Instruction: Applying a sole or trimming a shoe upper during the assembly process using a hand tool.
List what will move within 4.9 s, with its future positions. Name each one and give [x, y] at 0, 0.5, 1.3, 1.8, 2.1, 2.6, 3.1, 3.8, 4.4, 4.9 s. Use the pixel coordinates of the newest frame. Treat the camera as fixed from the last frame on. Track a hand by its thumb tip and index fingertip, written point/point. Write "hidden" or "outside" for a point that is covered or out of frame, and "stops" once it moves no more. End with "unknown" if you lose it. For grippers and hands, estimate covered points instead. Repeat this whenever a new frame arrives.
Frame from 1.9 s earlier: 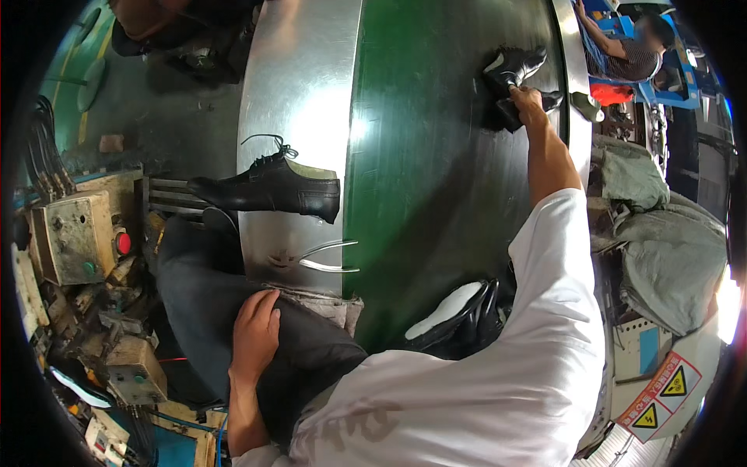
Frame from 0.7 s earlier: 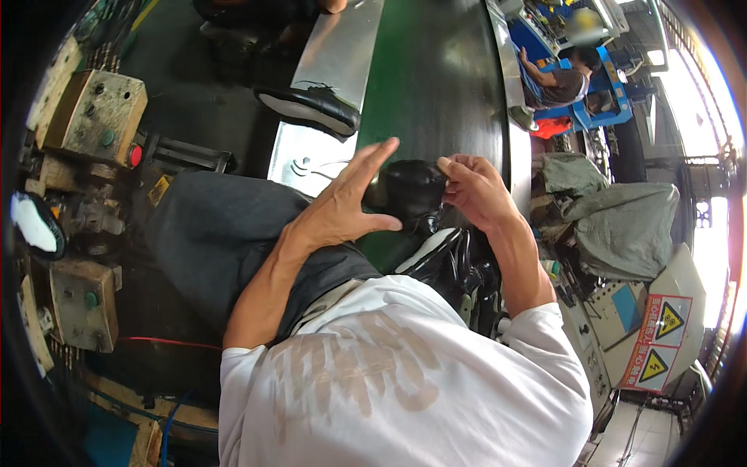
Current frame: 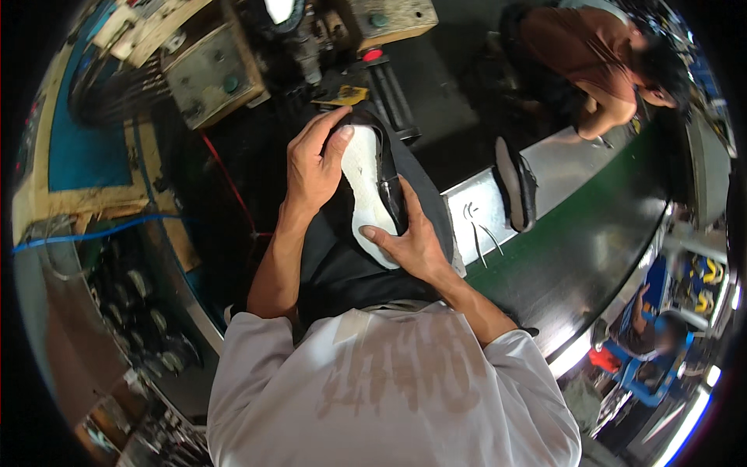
black leather shoe with white insole: [371, 193] [378, 200] [382, 206] [391, 208] [396, 208] [398, 208] [391, 208] stops
left hand: [354, 132]/[345, 106] [355, 141]/[353, 122] [348, 135]/[384, 136] [357, 140]/[399, 134] [379, 153]/[395, 133] [383, 166]/[384, 127] [378, 145]/[397, 122] [395, 146]/[402, 119] [382, 141]/[387, 117] [380, 161]/[370, 134]
right hand: [368, 231]/[399, 180] [360, 170]/[378, 122] [372, 145]/[351, 121] [378, 164]/[365, 146] [384, 151]/[372, 139] [394, 141]/[375, 137] [385, 136]/[364, 136] [396, 152]/[381, 129] [404, 169]/[382, 129] [388, 185]/[395, 130]

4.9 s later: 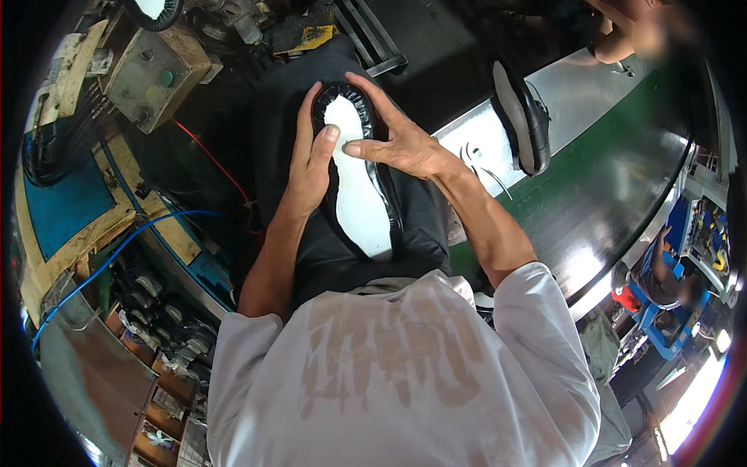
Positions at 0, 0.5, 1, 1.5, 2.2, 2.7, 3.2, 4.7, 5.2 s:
black leather shoe with white insole: [358, 173] [358, 175] [314, 151] [284, 3] hidden hidden hidden hidden hidden
black leather shoe with white insole: [153, 11] [153, 11] [153, 11] outside [93, 202] [110, 204] [114, 123] [283, 154] [270, 139]
metal lasting pliers: [480, 167] [480, 167] [480, 167] [480, 167] [480, 167] [480, 167] [480, 167] [371, 92] [328, 102]
left hand: [331, 125]/[320, 89] [326, 106]/[345, 65] [286, 86]/[295, 74] outside [137, 219]/[160, 181] [177, 205]/[174, 167] [208, 172]/[151, 157] [311, 113]/[277, 86] [316, 118]/[272, 83]
right hand: [344, 156]/[350, 78] [352, 117]/[343, 89] [350, 224]/[323, 167] [332, 113]/[296, 56] [169, 5]/outside [170, 7]/outside outside [378, 123]/[381, 132] [339, 120]/[359, 122]

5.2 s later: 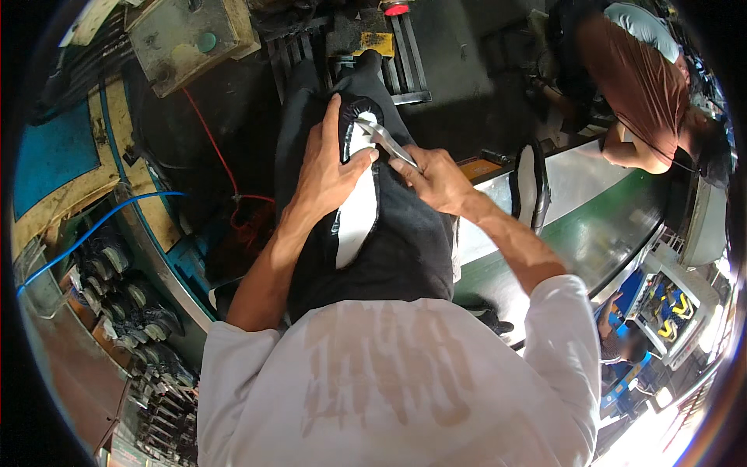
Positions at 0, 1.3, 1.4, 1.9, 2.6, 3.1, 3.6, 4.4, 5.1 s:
black leather shoe with white insole: [356, 187] [360, 182] [359, 186] [357, 189] [359, 184] [361, 184] [457, 215] [463, 215] [467, 210]
metal lasting pliers: [388, 142] [393, 143] [393, 144] [371, 133] [428, 87] [390, 122] [507, 219] [489, 222] [504, 228]
left hand: [369, 153]/[334, 97] [374, 150]/[340, 95] [367, 143]/[342, 100] [370, 149]/[339, 99] [362, 196]/[326, 153] [367, 212]/[327, 160] [439, 224]/[464, 175] [461, 219]/[473, 190] [468, 216]/[475, 182]
right hand: [393, 164]/[407, 170] [399, 160]/[401, 157] [406, 162]/[408, 158] [395, 153]/[407, 150] [420, 141]/[427, 110] [422, 152]/[427, 134] [515, 239]/[494, 249] [508, 241]/[488, 248] [517, 237]/[491, 240]

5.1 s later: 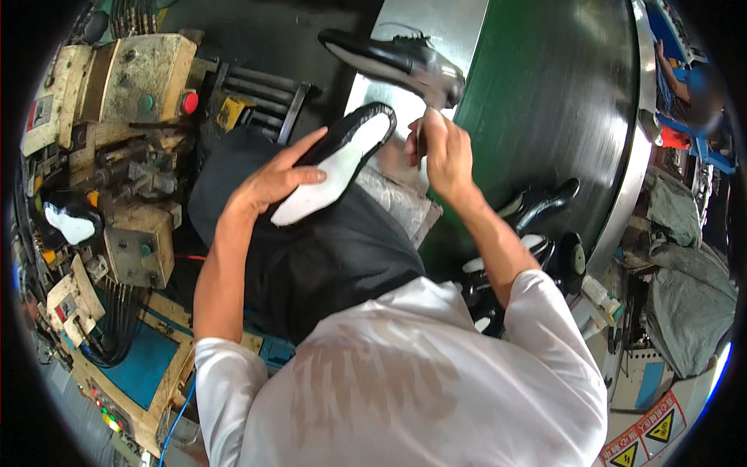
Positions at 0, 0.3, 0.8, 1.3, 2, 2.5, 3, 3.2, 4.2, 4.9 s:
black leather shoe with white insole: [334, 165] [330, 167] [323, 174] [320, 176] [231, 223] [266, 386] [420, 375] [417, 360] hidden hidden
black leather shoe with white insole: [539, 204] [539, 204] [539, 204] [539, 204] [539, 204] hidden hidden hidden [529, 202] [264, 220]
metal lasting pliers: [425, 117] [421, 118] [385, 126] [390, 131] hidden hidden hidden hidden [398, 167] [398, 167]
left hand: [322, 177]/[325, 133] [320, 175]/[323, 134] [319, 183]/[320, 138] [320, 180]/[318, 140] [273, 273]/[211, 246] [281, 378]/[274, 387] [409, 385]/[417, 394] [412, 365]/[413, 369] [246, 258]/[243, 236] [215, 184]/[208, 145]
right hand: [418, 119]/[409, 148] [411, 121]/[405, 151] [398, 152]/[414, 138] [401, 141]/[409, 130] [222, 166]/[218, 136] [223, 207]/[226, 204] [220, 205]/[223, 204] [220, 217]/[223, 215] [549, 179]/[549, 194] [331, 286]/[295, 289]

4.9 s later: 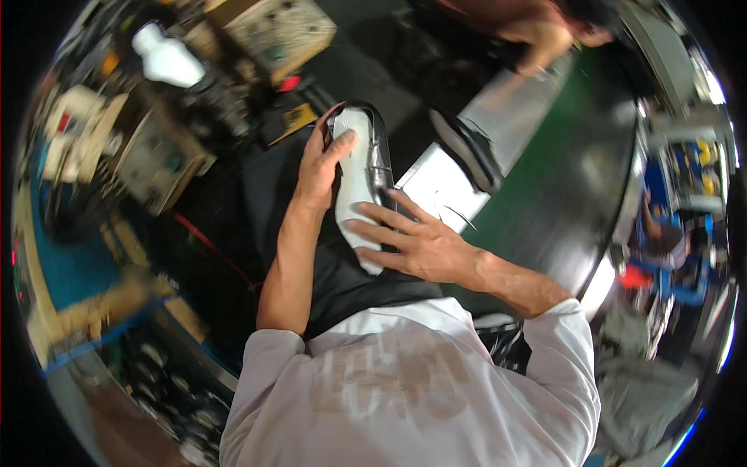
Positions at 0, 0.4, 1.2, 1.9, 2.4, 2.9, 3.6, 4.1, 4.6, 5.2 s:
black leather shoe with white insole: [361, 187] [304, 216] [311, 239] [318, 225] [319, 233] [326, 233] [333, 228] stops
left hand: [357, 134]/[351, 110] [260, 177]/[248, 166] [283, 169]/[268, 153] [271, 199]/[265, 169] [265, 184]/[279, 172] [275, 191]/[292, 167] [286, 192]/[283, 160] [284, 181]/[288, 151] [293, 177]/[301, 152] [297, 173]/[310, 152]
right hand: [394, 259]/[366, 248] [279, 174]/[277, 147] [286, 165]/[277, 146] [279, 147]/[258, 159] [267, 186]/[260, 183] [280, 191]/[272, 182] [290, 172]/[279, 171] [290, 159]/[277, 171] [292, 165]/[278, 172] [306, 156]/[285, 164]

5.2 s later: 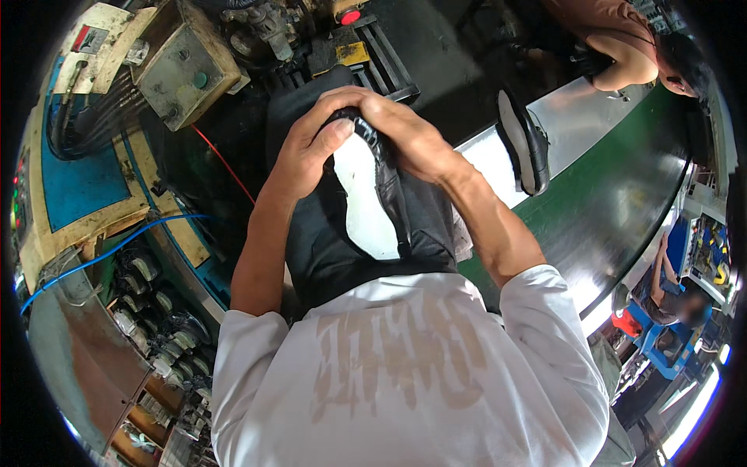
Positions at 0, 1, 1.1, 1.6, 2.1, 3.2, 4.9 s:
black leather shoe with white insole: [365, 188] [363, 182] [363, 184] [358, 182] [356, 181] [374, 175] [378, 60]
left hand: [345, 124]/[366, 102] [338, 117]/[347, 87] [338, 118]/[344, 88] [327, 116]/[331, 90] [322, 117]/[324, 93] [342, 131]/[341, 103] [197, 6]/[204, 9]
right hand: [361, 107]/[332, 108] [368, 157]/[348, 98] [363, 160]/[346, 98] [365, 165]/[360, 131] [348, 144]/[350, 110] [378, 111]/[363, 94] [398, 150]/[375, 96]

